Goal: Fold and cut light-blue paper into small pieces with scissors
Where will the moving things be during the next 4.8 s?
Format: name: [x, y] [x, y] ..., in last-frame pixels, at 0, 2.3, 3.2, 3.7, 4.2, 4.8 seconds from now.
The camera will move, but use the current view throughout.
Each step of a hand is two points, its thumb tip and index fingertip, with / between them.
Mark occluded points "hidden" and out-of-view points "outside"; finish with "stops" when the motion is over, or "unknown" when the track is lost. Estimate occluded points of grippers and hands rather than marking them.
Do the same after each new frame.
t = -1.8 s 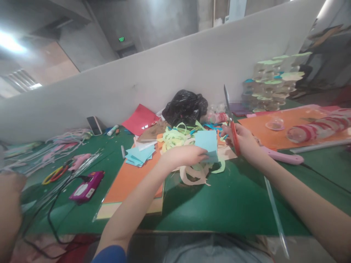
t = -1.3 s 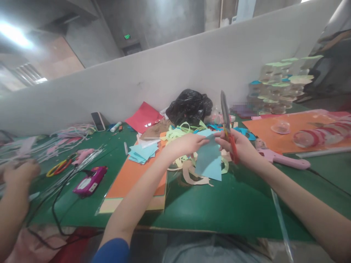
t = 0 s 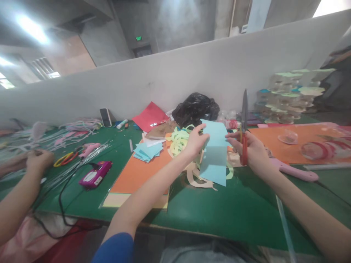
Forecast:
red and yellow handled scissors: [243, 133] [239, 137] [243, 133] [244, 133] [244, 133] [236, 136]
light-blue paper sheet: [215, 134] [206, 128] [212, 119] [216, 131] [221, 130] [212, 124]
left hand: [209, 136]/[207, 125] [212, 139]/[208, 133] [217, 132]/[214, 130] [225, 137]/[224, 135] [224, 135]/[218, 131] [218, 134]/[215, 133]

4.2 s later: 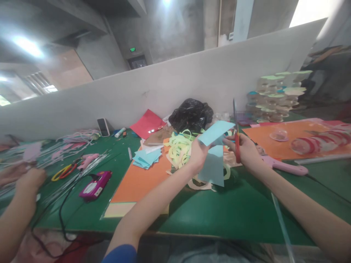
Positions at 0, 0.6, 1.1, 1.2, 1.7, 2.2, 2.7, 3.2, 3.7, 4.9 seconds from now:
red and yellow handled scissors: [237, 134] [229, 138] [228, 139] [228, 140] [233, 136] [236, 135] [236, 134] [239, 133] [237, 133] [244, 132]
light-blue paper sheet: [216, 133] [207, 128] [209, 127] [209, 127] [215, 134] [218, 134] [220, 130] [221, 131] [222, 127] [228, 126]
left hand: [218, 138]/[213, 134] [212, 137]/[210, 136] [215, 137]/[212, 135] [216, 137]/[213, 136] [221, 139]/[219, 144] [227, 141]/[226, 145] [229, 145]/[224, 147] [228, 145]/[222, 152] [227, 145]/[222, 151] [226, 143]/[227, 151]
right hand: [220, 142]/[228, 140] [216, 145]/[225, 146] [213, 146]/[222, 147] [213, 146]/[222, 148] [219, 141]/[230, 146] [220, 140]/[230, 144] [223, 139]/[232, 145] [223, 138]/[234, 144] [222, 139]/[234, 144] [227, 135]/[237, 142]

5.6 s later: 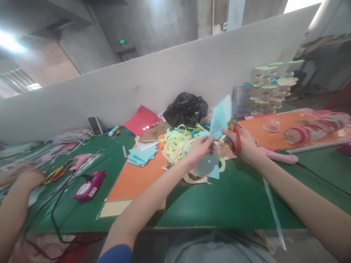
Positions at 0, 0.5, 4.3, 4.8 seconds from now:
red and yellow handled scissors: [235, 126] [226, 127] hidden [217, 137]
light-blue paper sheet: [221, 118] [208, 116] [213, 117] [217, 118]
left hand: [217, 135]/[216, 144] [204, 128]/[202, 134] [206, 129]/[199, 135] [203, 129]/[198, 136]
right hand: [219, 130]/[229, 136] [217, 130]/[221, 140] unknown

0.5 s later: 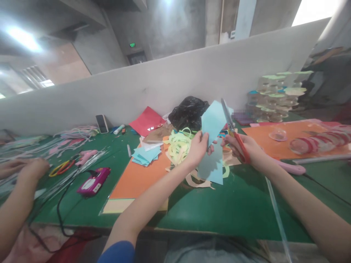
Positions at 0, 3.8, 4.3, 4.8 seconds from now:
red and yellow handled scissors: [233, 132] hidden [223, 142] [230, 135]
light-blue paper sheet: [214, 121] [220, 122] [224, 123] [257, 202]
left hand: [210, 132]/[208, 137] [212, 133]/[204, 139] [210, 133]/[204, 140] [220, 140]/[214, 148]

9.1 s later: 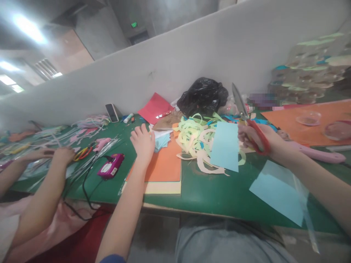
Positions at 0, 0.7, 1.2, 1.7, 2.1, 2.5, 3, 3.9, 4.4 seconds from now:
red and yellow handled scissors: [247, 121] [247, 122] [247, 123] [247, 122] [244, 125] [249, 122] [233, 139] [237, 128] [238, 127]
light-blue paper sheet: [280, 191] [269, 191] [230, 145] [225, 140] [224, 145] [226, 137] [220, 137] [214, 126] [215, 127]
left hand: [153, 133]/[146, 127] [264, 220]/[258, 196] [208, 136]/[220, 131] [212, 132]/[217, 129] [213, 134]/[220, 130] [213, 123]/[205, 118] [212, 128]/[214, 133] [213, 126]/[213, 126] [220, 131]/[217, 128]

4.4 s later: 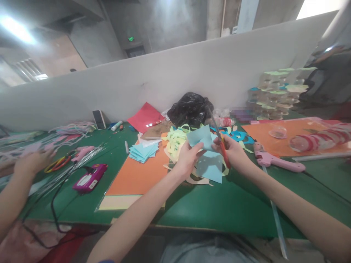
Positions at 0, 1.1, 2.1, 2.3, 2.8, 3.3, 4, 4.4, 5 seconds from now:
red and yellow handled scissors: [220, 140] [220, 140] [220, 139] [221, 140] [221, 141] [219, 140] [224, 138] [226, 136] [230, 134]
light-blue paper sheet: [201, 139] [200, 139] [201, 139] [200, 138] [199, 140] [198, 139] [202, 140] [203, 138] [191, 132]
left hand: [205, 143]/[202, 139] [198, 142]/[198, 140] [198, 140]/[198, 138] [204, 141]/[202, 136] [205, 144]/[205, 141] [204, 144]/[204, 141] [205, 143]/[204, 149] [200, 139]/[201, 148] [186, 134]/[193, 142]
right hand: [208, 146]/[216, 144] [209, 146]/[216, 143] [208, 147]/[216, 144] [209, 146]/[217, 144] [208, 147]/[216, 146] [207, 148]/[215, 148] [211, 145]/[219, 144] [212, 143]/[220, 142] [214, 139]/[221, 142]

